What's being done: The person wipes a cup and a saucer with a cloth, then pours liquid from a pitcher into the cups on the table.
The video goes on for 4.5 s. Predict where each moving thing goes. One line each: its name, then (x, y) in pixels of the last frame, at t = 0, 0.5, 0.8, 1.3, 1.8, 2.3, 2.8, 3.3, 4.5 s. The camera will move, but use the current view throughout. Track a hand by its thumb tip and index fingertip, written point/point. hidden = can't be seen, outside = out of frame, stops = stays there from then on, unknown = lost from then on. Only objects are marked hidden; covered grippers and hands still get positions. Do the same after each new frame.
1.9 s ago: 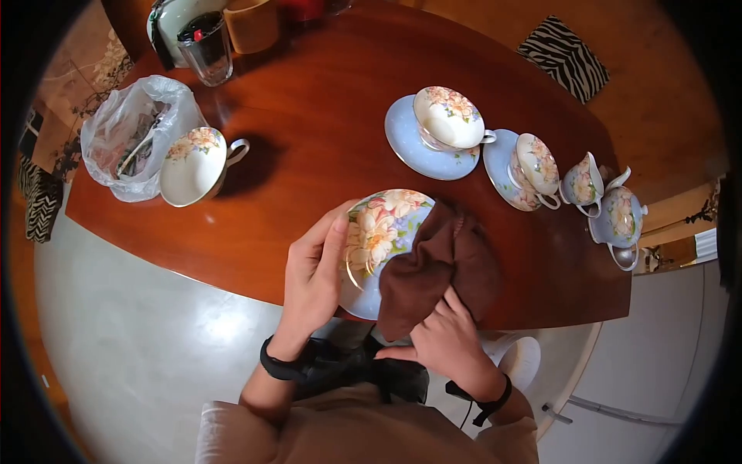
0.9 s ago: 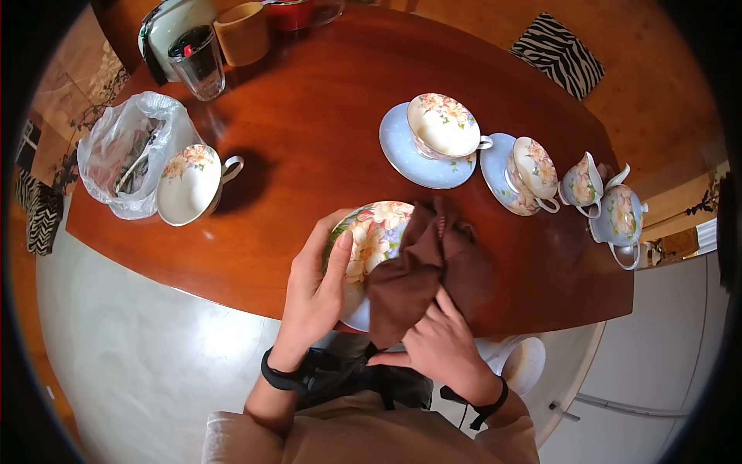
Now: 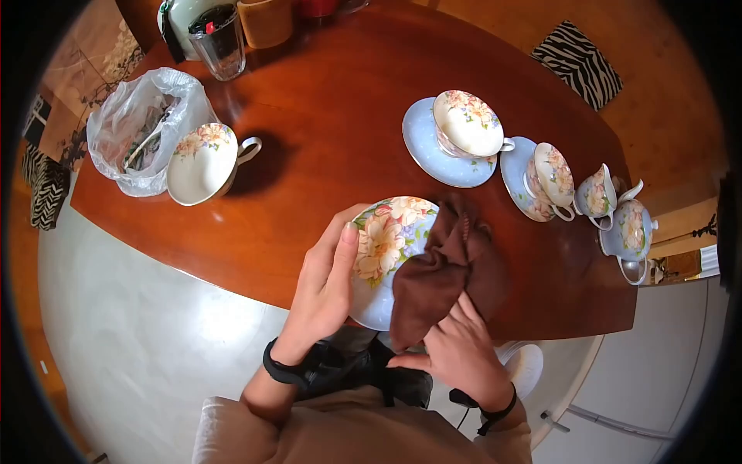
blue floral saucer: (392, 255) (371, 211) (382, 257) (386, 257) (390, 256) (384, 252) (392, 252) stops
brown cloth: (446, 269) (422, 253) (448, 269) (513, 278) (456, 271) (461, 282) (533, 293) (465, 291) (479, 266)
left hand: (347, 224)/(373, 213) (336, 221)/(366, 207) (331, 216)/(370, 209) unknown
right hand: (387, 361)/(412, 306) (343, 354)/(366, 293) (418, 373)/(440, 352) (579, 316)/(581, 287) (384, 363)/(419, 313) (489, 372)/(465, 320) (570, 318)/(599, 310) (419, 339)/(428, 321) (433, 296)/(451, 267)

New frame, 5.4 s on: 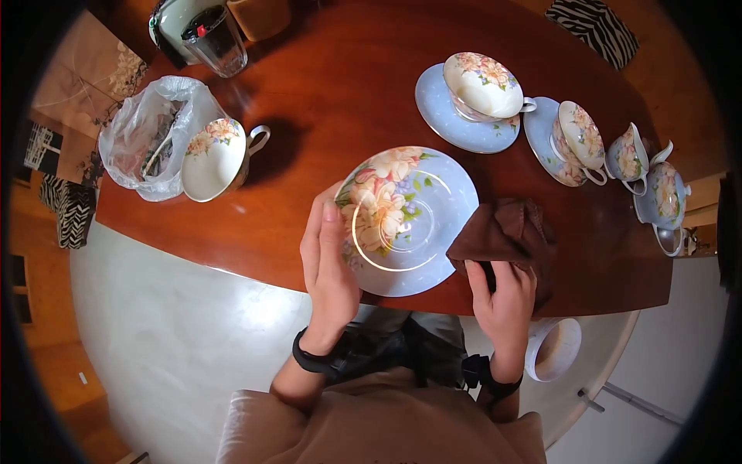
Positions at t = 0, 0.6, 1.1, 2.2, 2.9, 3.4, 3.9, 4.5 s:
blue floral saucer: (406, 222) (280, 70) (328, 72) (338, 93) stops
floral teacup: (215, 160) (215, 160) (215, 160) (215, 160) (250, 83) (345, 57) stops
left hand: (327, 205)/(353, 180) (207, 65)/(234, 46) (298, 50)/(311, 42) (258, 137)/(258, 73) (248, 129)/(268, 38) (344, 90)/(353, 30) (342, 88)/(351, 26) (345, 91)/(356, 32)
right hand: (470, 262)/(478, 243) (479, 263)/(486, 262) (480, 267)/(487, 253) (472, 268)/(480, 250) (478, 268)/(481, 254) (473, 273)/(483, 256) (483, 277)/(484, 272) (480, 276)/(483, 274)

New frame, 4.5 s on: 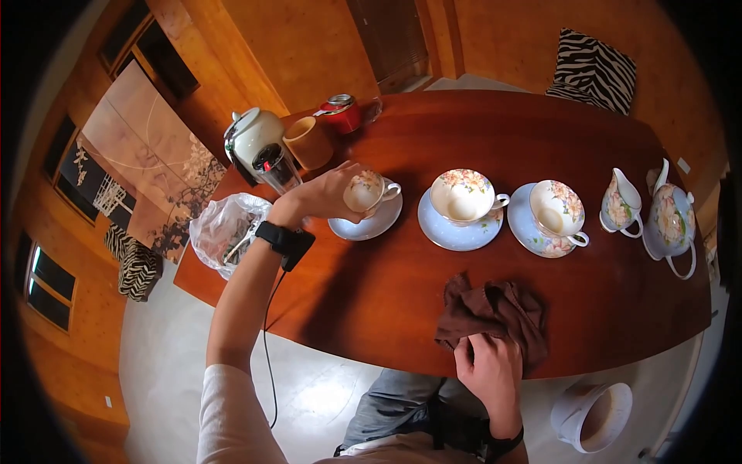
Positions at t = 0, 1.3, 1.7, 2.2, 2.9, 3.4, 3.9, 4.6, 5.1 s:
floral teacup: (463, 197) (378, 280) (374, 292) (377, 306) (359, 325) (385, 309) (380, 309) (382, 310) (388, 309)
brown cloth: (492, 316) (494, 321) (497, 319) (525, 324) (450, 319) (445, 336) (537, 301) (567, 308) (584, 318)
left hand: (363, 219)/(368, 172) (386, 319)/(376, 236) (382, 324)/(361, 255) (390, 337)/(359, 265) (391, 348)/(370, 278) (396, 352)/(383, 284) (390, 341)/(371, 269) (391, 343)/(373, 271) (398, 343)/(378, 271)
right hand: (466, 343)/(469, 342) (458, 349)/(480, 323) (468, 346)/(482, 322) (512, 353)/(529, 333) (392, 370)/(413, 345) (396, 391)/(396, 373) (573, 307)/(560, 276) (606, 300)/(608, 274) (635, 330)/(641, 302)

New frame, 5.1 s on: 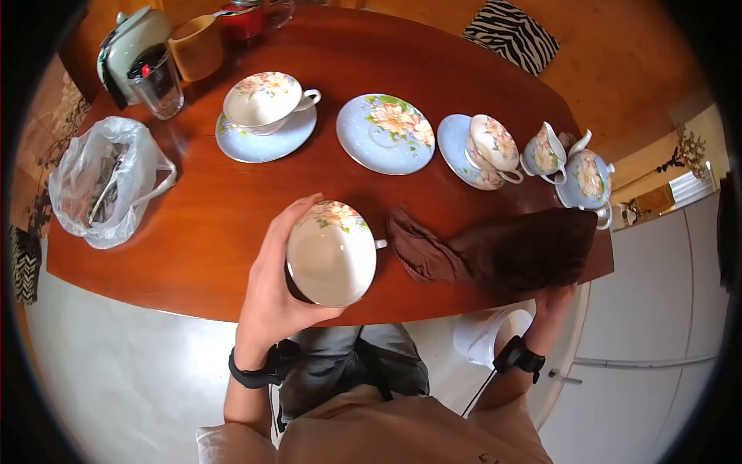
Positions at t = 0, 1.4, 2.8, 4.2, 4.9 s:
floral teacup: (332, 254) (315, 264) (315, 253) (304, 250) (318, 261)
brown cloth: (504, 251) (381, 268) (374, 256) (366, 272) (378, 279)
left hand: (346, 296)/(314, 202) (358, 310)/(320, 214) (345, 295)/(317, 202) (345, 296)/(322, 213) (352, 302)/(331, 219)
right hand: (567, 265)/(566, 241) (372, 338)/(349, 296) (341, 303)/(333, 263) (338, 343)/(315, 305) (359, 359)/(343, 302)

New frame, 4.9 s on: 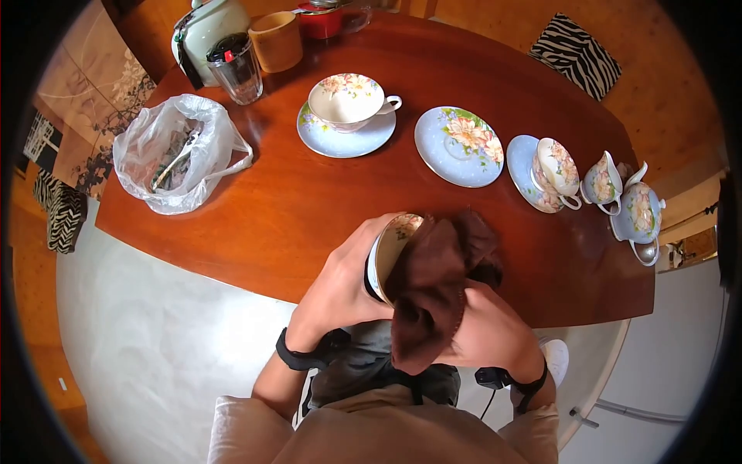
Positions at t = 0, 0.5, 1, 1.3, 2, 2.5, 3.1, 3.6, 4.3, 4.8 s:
floral teacup: (388, 255) (383, 250) (380, 248) (388, 254) (397, 257) (364, 267) (387, 309) (390, 312) (386, 308) (389, 321)
brown cloth: (441, 281) (433, 265) (430, 274) (439, 266) (498, 272) (500, 275) (425, 251) (424, 236) (424, 242) (414, 235)
left hand: (412, 299)/(407, 219) (414, 293)/(400, 218) (409, 292)/(403, 220) (413, 293)/(401, 220) (415, 311)/(390, 205) (317, 298)/(354, 233) (380, 327)/(409, 274) (362, 327)/(403, 284) (358, 295)/(394, 282) (359, 320)/(399, 296)
right hand: (409, 353)/(405, 297) (398, 328)/(403, 279) (383, 353)/(386, 305) (402, 330)/(415, 286) (536, 310)/(541, 276) (508, 283)/(530, 248) (401, 282)/(404, 246) (406, 244)/(407, 210) (411, 279)/(411, 242) (416, 242)/(399, 228)

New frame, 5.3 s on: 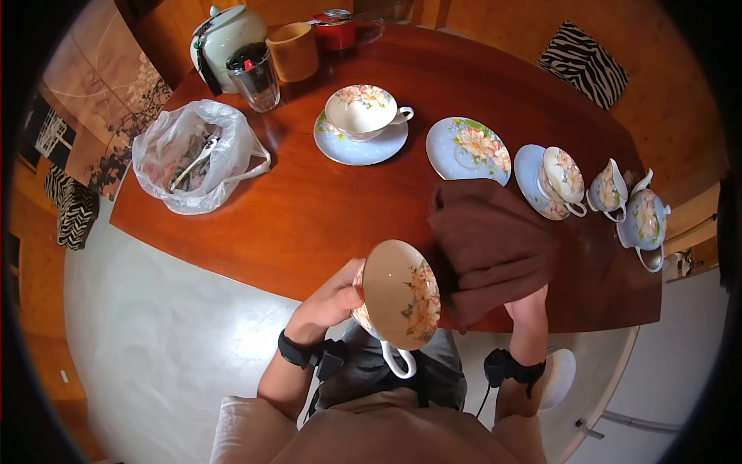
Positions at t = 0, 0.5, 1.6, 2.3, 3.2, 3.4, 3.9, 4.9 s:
floral teacup: (398, 296) (394, 295) (410, 292) (411, 285) (394, 264) (397, 268) (384, 269) (389, 268)
brown cloth: (489, 246) (452, 281) (509, 291) (485, 297) (489, 291) (463, 289) (442, 288) (451, 295)
left hand: (357, 291)/(403, 274) (368, 282)/(404, 271) (396, 353)/(422, 246) (413, 346)/(417, 233) (419, 316)/(385, 215) (422, 321)/(397, 220) (419, 321)/(396, 221) (425, 320)/(404, 221)
right hand: (465, 252)/(458, 226) (440, 321)/(427, 284) (470, 305)/(472, 256) (451, 321)/(453, 280) (460, 306)/(466, 253) (429, 318)/(436, 267) (425, 337)/(407, 294) (432, 351)/(424, 323)

